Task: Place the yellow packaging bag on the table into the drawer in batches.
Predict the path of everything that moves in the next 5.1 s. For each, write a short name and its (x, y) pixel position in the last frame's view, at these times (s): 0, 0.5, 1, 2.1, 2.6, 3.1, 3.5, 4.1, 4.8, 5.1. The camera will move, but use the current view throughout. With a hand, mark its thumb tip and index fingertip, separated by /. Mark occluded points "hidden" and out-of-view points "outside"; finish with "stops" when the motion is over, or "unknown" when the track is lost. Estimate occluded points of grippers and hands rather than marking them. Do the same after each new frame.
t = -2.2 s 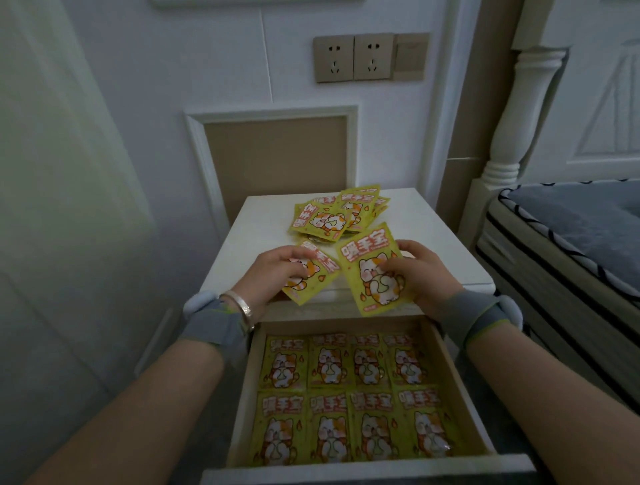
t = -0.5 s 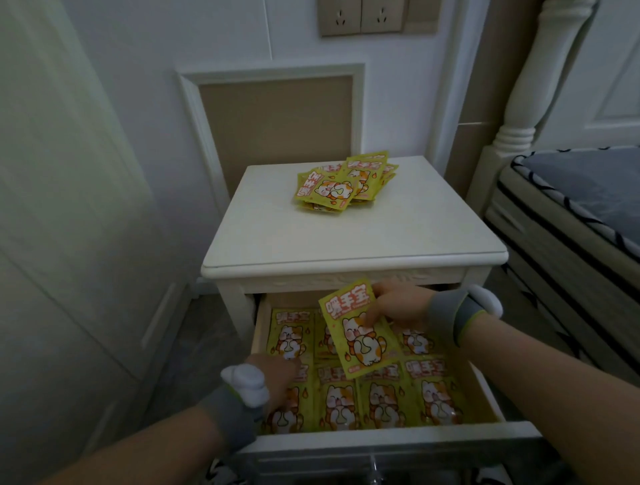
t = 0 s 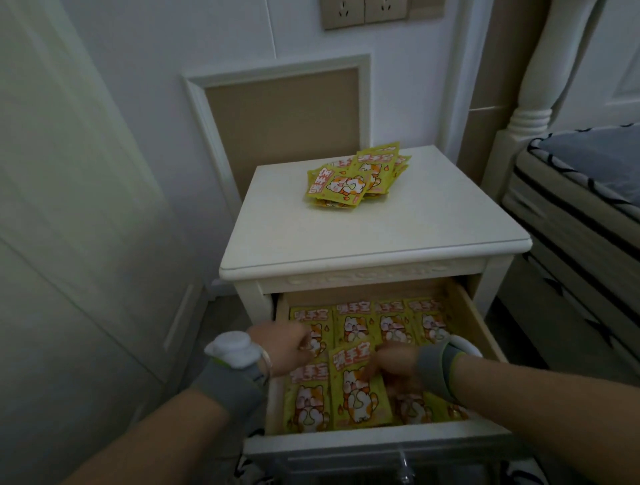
yellow hand warmer packet: (358, 386) (350, 399) (373, 394) stops
yellow hand warmer packet: (338, 186) (338, 186) (338, 186) (338, 186) (356, 198) (351, 236) (333, 226) (314, 199) (400, 328) (407, 372)
yellow hand warmer packet: (373, 171) (373, 171) (373, 171) (373, 171) (384, 175) (393, 214) (407, 207) (411, 202) (466, 309) (456, 319)
yellow hand warmer packet: hidden hidden hidden hidden hidden (358, 195) (362, 210) stops
pile of yellow packets: (357, 177) (357, 177) (357, 177) (357, 177) (362, 183) (365, 211) stops
left hand: (314, 348)/(300, 347) (315, 329)/(301, 330) (323, 331)/(312, 331) (335, 167)/(304, 161) (367, 181)/(342, 167) (363, 213)/(328, 186) (346, 211)/(305, 185) (308, 204)/(272, 185) (398, 317)/(408, 308) (405, 366)/(409, 330)
right hand: (364, 382)/(359, 374) (362, 387)/(374, 385) (370, 390)/(384, 387) (395, 148)/(419, 144) (370, 173)/(399, 155) (380, 205)/(423, 173) (404, 200)/(441, 168) (420, 199)/(453, 178) (464, 296)/(453, 287) (463, 306)/(447, 290)

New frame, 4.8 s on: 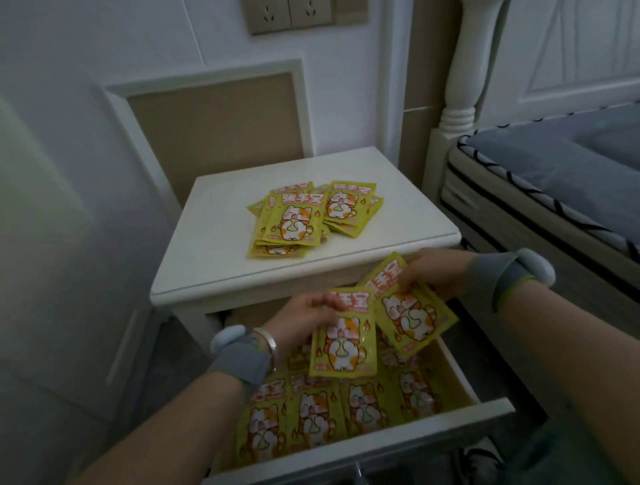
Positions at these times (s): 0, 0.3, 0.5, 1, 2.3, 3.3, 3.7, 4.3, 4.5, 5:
yellow hand warmer packet: (345, 333) (361, 374) (374, 389) (370, 402) (364, 389) stops
yellow hand warmer packet: (408, 305) (403, 315) (406, 318) (403, 343) (413, 382) stops
yellow hand warmer packet: (295, 218) (295, 218) (295, 218) (295, 218) (295, 218) (300, 223) (279, 221) (269, 219) (266, 220) (251, 212)
yellow hand warmer packet: (346, 202) (346, 202) (346, 202) (346, 202) (346, 202) (347, 205) (347, 202) (377, 201) (383, 200) (388, 215)
left hand: (340, 323)/(349, 313) (354, 370)/(357, 332) (364, 388)/(362, 349) (352, 373)/(356, 339) (319, 342)/(320, 326) (299, 218)/(266, 218) (275, 216)/(265, 226) (260, 211)/(242, 218) (250, 213)/(241, 225) (235, 222)/(216, 199)
right hand: (401, 294)/(393, 286) (401, 304)/(388, 289) (402, 308)/(390, 291) (397, 328)/(398, 310) (396, 353)/(383, 322) (340, 196)/(374, 210) (351, 196)/(366, 208) (387, 193)/(386, 203) (395, 190)/(394, 199) (386, 220)/(381, 210)

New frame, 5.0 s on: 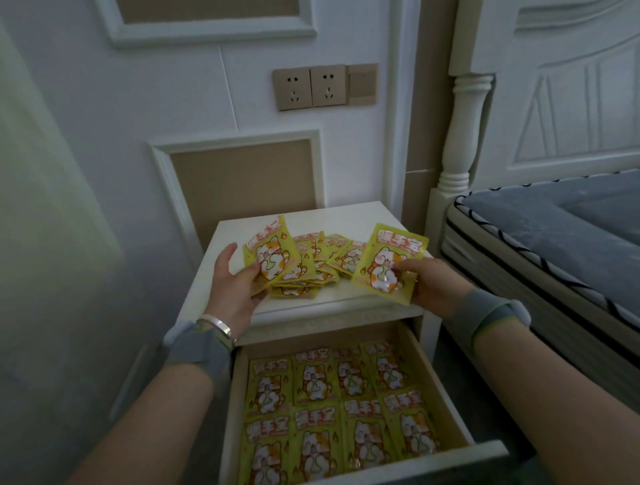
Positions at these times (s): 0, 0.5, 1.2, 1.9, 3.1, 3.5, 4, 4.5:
yellow hand warmer packet: (271, 254) (307, 301) (339, 339) (350, 371) (347, 376) stops
yellow hand warmer packet: (390, 263) (361, 404) (393, 376) (404, 352) (384, 371) (390, 373) stops
yellow hand warmer packet: (349, 257) (349, 257) (349, 257) (349, 257) (349, 257) (349, 257) (354, 255) (367, 262)
left hand: (258, 263)/(243, 241) (293, 295)/(305, 288) (325, 341)/(337, 333) (346, 372)/(353, 368) (307, 356)/(318, 360) (304, 325)/(309, 332) (295, 270)/(291, 252) (292, 264)/(275, 270)
right hand: (388, 267)/(384, 258) (363, 405)/(354, 401) (390, 368)/(391, 363) (406, 342)/(403, 344) (373, 367)/(382, 344) (375, 351)/(372, 349) (359, 254)/(356, 243) (361, 256)/(371, 268)

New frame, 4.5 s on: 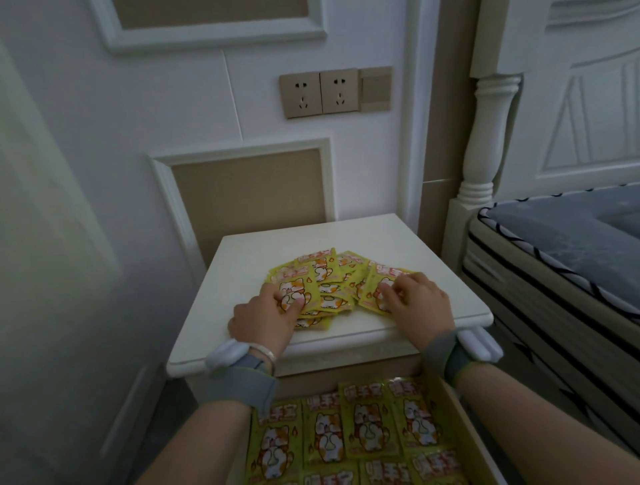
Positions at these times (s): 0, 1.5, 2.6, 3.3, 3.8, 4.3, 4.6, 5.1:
yellow hand warmer packet: (294, 289) (281, 322) (286, 422) outside outside outside stops
yellow hand warmer packet: (387, 289) (397, 306) (401, 320) (375, 392) (360, 404) outside outside outside
left hand: (302, 293)/(283, 298) (284, 336)/(274, 310) (289, 431)/(283, 340) outside unknown
right hand: (381, 284)/(392, 297) (389, 303)/(429, 262) (410, 343)/(415, 290) (379, 385)/(363, 377) (367, 398)/(356, 380) (352, 484)/(357, 438) outside/(345, 484) outside/(350, 474)

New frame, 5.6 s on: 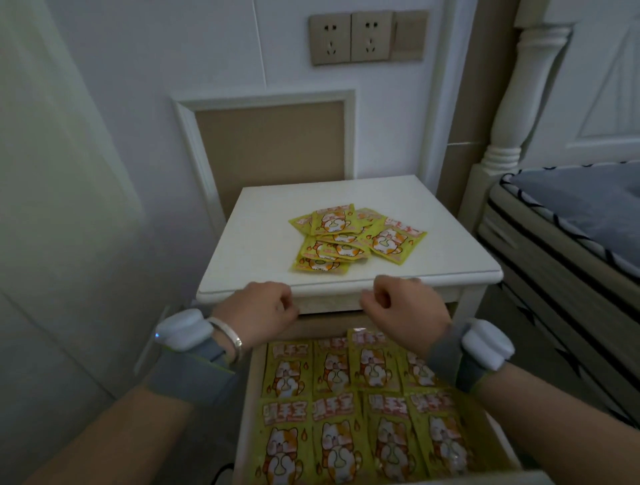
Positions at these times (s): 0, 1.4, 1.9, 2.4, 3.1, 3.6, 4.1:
yellow hand warmer packet: (335, 250) (354, 273) (368, 275) (374, 278) (364, 336) (365, 379) (388, 415)
yellow hand warmer packet: (395, 240) (400, 262) (408, 262) (441, 263) (454, 345) (445, 424) (460, 438)
left hand: (301, 302)/(294, 308) (350, 264)/(331, 276) (369, 269)/(361, 249) (357, 281)/(378, 256) (344, 330)/(361, 331) (364, 381)/(381, 368) (377, 394)/(389, 388)
right hand: (361, 288)/(384, 306) (404, 251)/(404, 254) (395, 263)/(411, 231) (433, 265)/(436, 244) (438, 335)/(427, 332) (432, 409)/(414, 363) (436, 387)/(432, 367)

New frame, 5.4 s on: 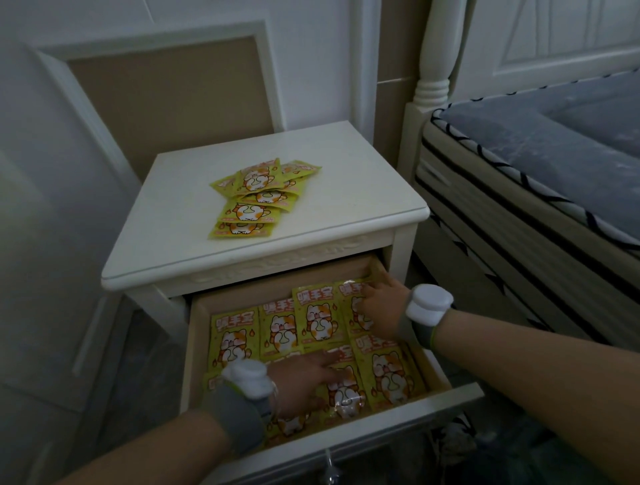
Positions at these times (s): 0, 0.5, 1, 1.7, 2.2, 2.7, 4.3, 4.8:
yellow hand warmer packet: (341, 385) (289, 361) stops
yellow hand warmer packet: (250, 212) (250, 212) (255, 213) (270, 224) (303, 224) (334, 228) (332, 300) (311, 310)
yellow hand warmer packet: (241, 230) (241, 230) (241, 230) (241, 230) (241, 230) (241, 219) (239, 328) (241, 334)
left hand: (329, 394)/(357, 364) (282, 279)/(290, 266) (261, 230)/(248, 190) (267, 243)/(279, 222) (290, 236)/(312, 227) (241, 221)/(237, 202) (238, 313)/(243, 301) (219, 331)/(227, 328)
right hand: (364, 316)/(363, 308) (304, 243)/(316, 250) (303, 217)/(307, 227) (308, 228)/(304, 231) (304, 205)/(310, 216) (333, 218)/(350, 191) (327, 291)/(303, 281) (305, 301)/(292, 295)

